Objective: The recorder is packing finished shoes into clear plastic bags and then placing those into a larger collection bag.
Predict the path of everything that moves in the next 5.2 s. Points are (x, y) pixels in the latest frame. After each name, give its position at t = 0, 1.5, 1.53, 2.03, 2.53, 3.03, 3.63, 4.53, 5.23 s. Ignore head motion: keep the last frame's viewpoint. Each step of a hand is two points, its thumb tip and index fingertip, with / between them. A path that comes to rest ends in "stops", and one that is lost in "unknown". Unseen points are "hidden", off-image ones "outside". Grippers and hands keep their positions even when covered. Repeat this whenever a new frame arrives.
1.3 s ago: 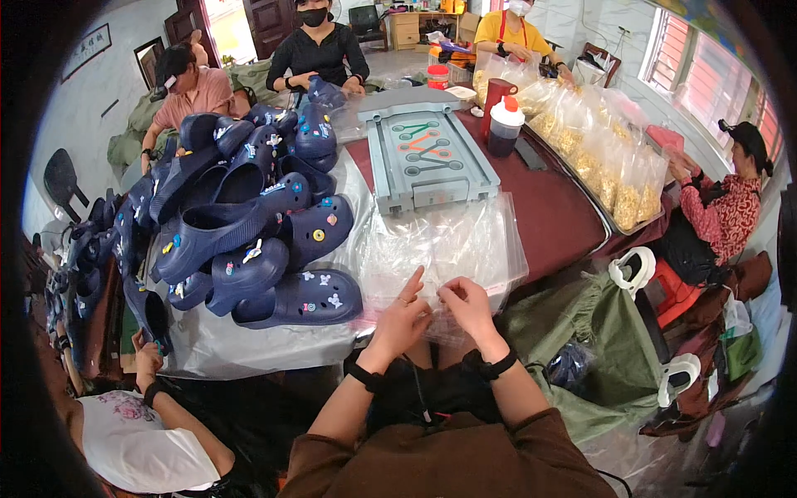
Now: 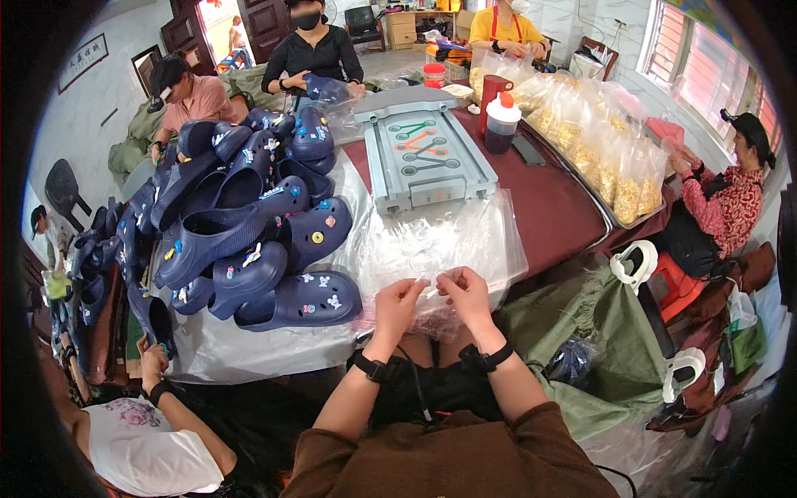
navy clog with small white and pink charms: (299, 301) (299, 301) (299, 301) (299, 301) (301, 301) (288, 322) (496, 142) (543, 215) (543, 215)
navy clog with blue and yellow charms: (217, 240) (217, 240) (217, 240) (217, 240) (217, 240) (217, 240) (217, 240) (217, 240) (242, 242)
clear plastic bag: (433, 261) (411, 243) (409, 241) (418, 246) (426, 242) (429, 247) (432, 248) (419, 239) (419, 240)
left hand: (419, 286)/(422, 287) (420, 330)/(405, 297) (418, 317)/(398, 276) (435, 297)/(421, 267) (439, 297)/(423, 269) (437, 295)/(421, 268) (435, 297)/(420, 269) (441, 298)/(424, 268) (434, 293)/(424, 267)
right hand: (439, 278)/(445, 274) (411, 301)/(412, 291) (411, 300)/(413, 289) (412, 301)/(416, 264) (305, 330)/(276, 316) (302, 338)/(291, 328) (507, 177)/(511, 165) (259, 310)/(242, 294) (305, 272)/(313, 257)

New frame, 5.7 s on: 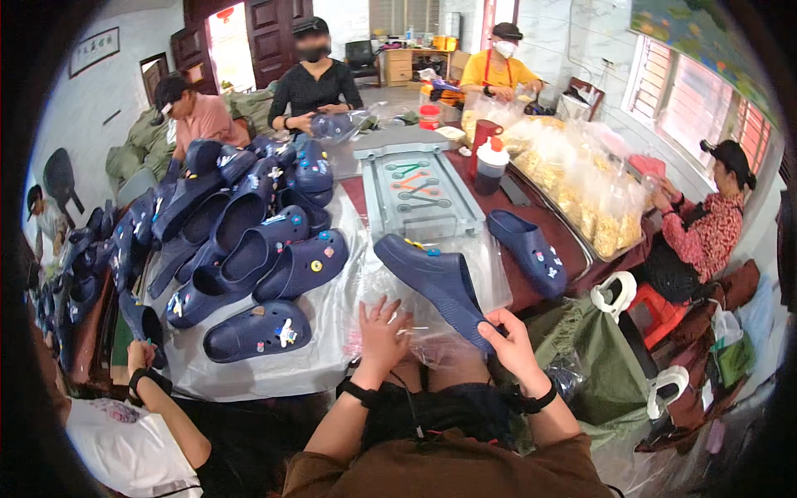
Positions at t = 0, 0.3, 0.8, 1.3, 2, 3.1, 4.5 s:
navy clog with blue and yellow charms: (436, 286) (450, 290) (467, 304) (487, 331) (440, 344) (449, 299) (439, 265)
clear plastic bag: (423, 286) (417, 289) (413, 288) (420, 280) (399, 256) (414, 276) (413, 268)
left hand: (408, 331)/(409, 314) (402, 336)/(412, 324) (381, 311)/(378, 308) (395, 301)/(396, 286) (421, 314)/(418, 281) (390, 346)/(385, 316) (373, 354)/(375, 335)
right hand: (480, 326)/(482, 324) (475, 330)/(479, 318) (533, 369)/(513, 345) (531, 386)/(530, 368) (490, 365)/(469, 355) (457, 337)/(452, 326) (454, 312)/(455, 306)

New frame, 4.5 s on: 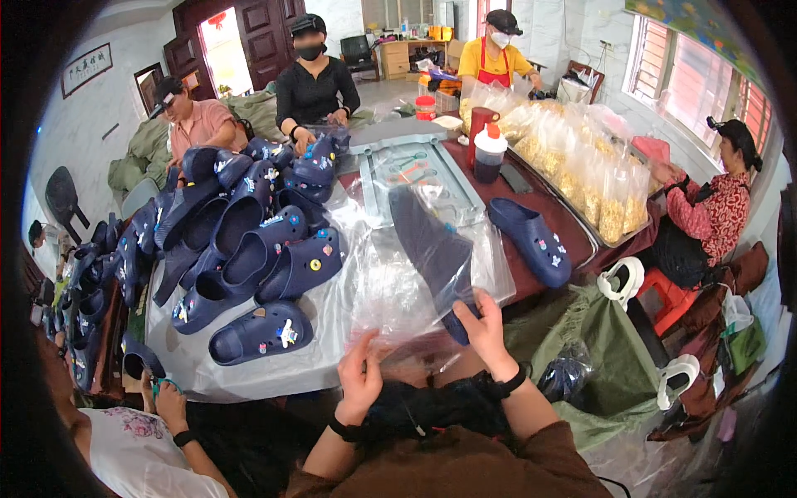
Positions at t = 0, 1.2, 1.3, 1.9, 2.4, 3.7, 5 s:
navy clog with small white and pink charms: (530, 242) (539, 242) (537, 243) (544, 249) (536, 279) (390, 292) (372, 288)
navy clog with blue and yellow charms: (435, 259) (426, 262) (426, 262) (426, 262) (426, 262) (426, 262) (417, 275)
clear plastic bag: (411, 261) (413, 264) (412, 266) (410, 271) (409, 269) (392, 265) (391, 279)
left hand: (374, 351)/(376, 331) (398, 336)/(392, 315) (397, 337)/(391, 316) (396, 333)/(392, 311) (399, 321)/(397, 299) (367, 328)/(357, 296) (414, 362)/(372, 317)
right hand: (455, 305)/(456, 298) (506, 238)/(519, 225) (503, 238)/(520, 229) (532, 276)/(549, 272) (601, 310)/(594, 289) (441, 339)/(436, 311) (459, 344)/(468, 298)

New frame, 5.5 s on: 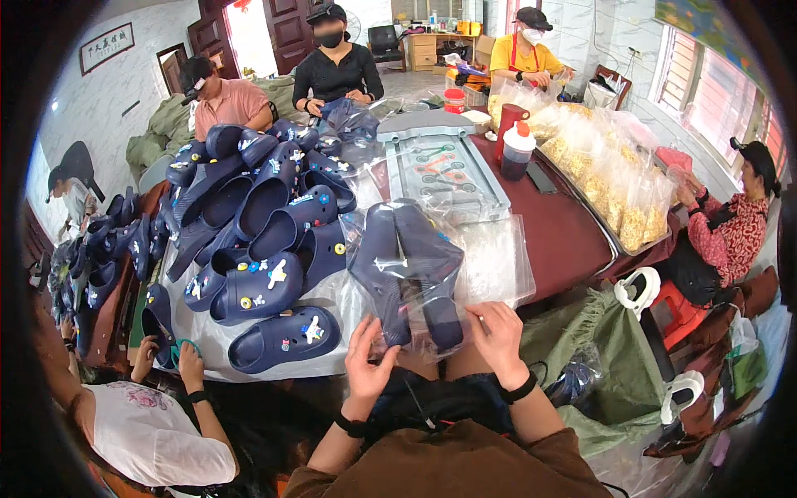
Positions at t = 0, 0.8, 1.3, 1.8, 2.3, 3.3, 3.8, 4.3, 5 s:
navy clog with small white and pink charms: (380, 274) (403, 276) (407, 280) (530, 304) (650, 377) hidden hidden hidden hidden
navy clog with blue and yellow charms: (432, 271) (441, 267) (444, 272) (547, 273) (659, 359) hidden hidden hidden hidden
clear plastic bag: (408, 271) (418, 269) (422, 274) (531, 296) (652, 370) hidden hidden hidden hidden
large green woven sack: (588, 365) (588, 365) (588, 365) (588, 365) (588, 365) (604, 371) (607, 370) (588, 365) (600, 363)
left hand: (396, 350)/(378, 322) (424, 367)/(415, 332) (445, 382)/(441, 336) (417, 356)/(418, 336) (460, 365)/(467, 338) (510, 413)/(515, 413) (520, 404)/(528, 407) (523, 406)/(532, 404) (310, 359)/(270, 336)
right hand: (470, 316)/(473, 304) (426, 364)/(472, 295) (443, 352)/(478, 294) (601, 340)/(613, 290) (683, 369)/(696, 355) (556, 390)/(566, 387) (558, 416)/(569, 408) (554, 406)/(556, 390) (493, 357)/(494, 341)

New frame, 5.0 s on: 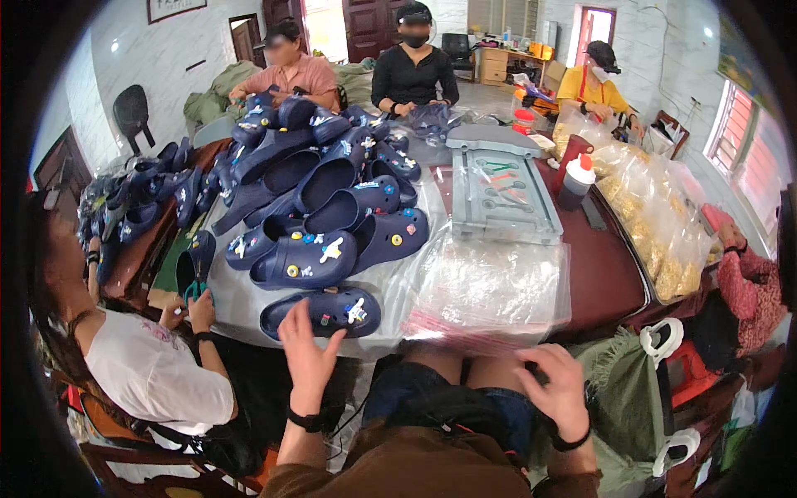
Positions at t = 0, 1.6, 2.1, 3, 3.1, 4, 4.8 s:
clear plastic bag: (486, 286) (458, 267) (468, 286) (452, 285) (452, 290) (479, 274) (480, 275)
left hand: (341, 337)/(309, 306) (461, 358)/(475, 320) (478, 344)/(493, 329) (408, 269)/(416, 259) (407, 266)/(415, 258) (483, 341)/(485, 301) (485, 341)/(489, 304)
right hand: (522, 369)/(527, 353) (503, 315)/(497, 310) (527, 335)/(563, 312) (503, 297)/(490, 289) (496, 306)/(487, 298) (526, 274)/(546, 253) (322, 338)/(304, 323)

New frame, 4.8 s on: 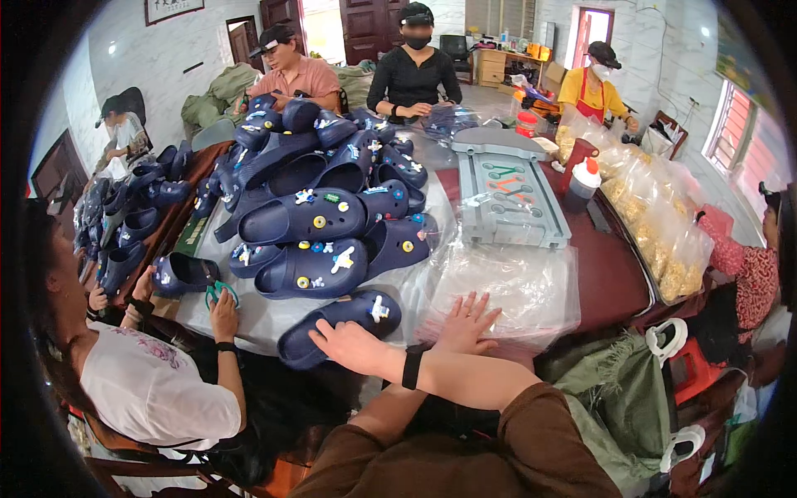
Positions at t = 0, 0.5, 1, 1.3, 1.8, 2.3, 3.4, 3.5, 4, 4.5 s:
navy clog with large white charm: (339, 327) (426, 311) (500, 299) (497, 301) (547, 345) (548, 349) (529, 320) (524, 315) (510, 303) (483, 277)
clear plastic bag: (492, 280) (502, 279) (497, 272) (496, 270) (487, 279) (487, 280) (490, 268) (490, 267) (488, 275) (462, 263)
left hand: (496, 345)/(500, 308) (480, 323)/(469, 293) (476, 347)/(476, 318) (477, 346)/(476, 316) (486, 335)/(489, 304) (478, 317)/(485, 301) unknown
right hand: (335, 346)/(316, 331) (459, 320)/(454, 312) (518, 326)/(537, 307) (513, 338)/(518, 331) (594, 371)/(587, 350) (595, 372)/(589, 352) (563, 370)/(571, 342) (562, 367)/(570, 342) (535, 353)/(552, 331) (491, 340)/(519, 313)

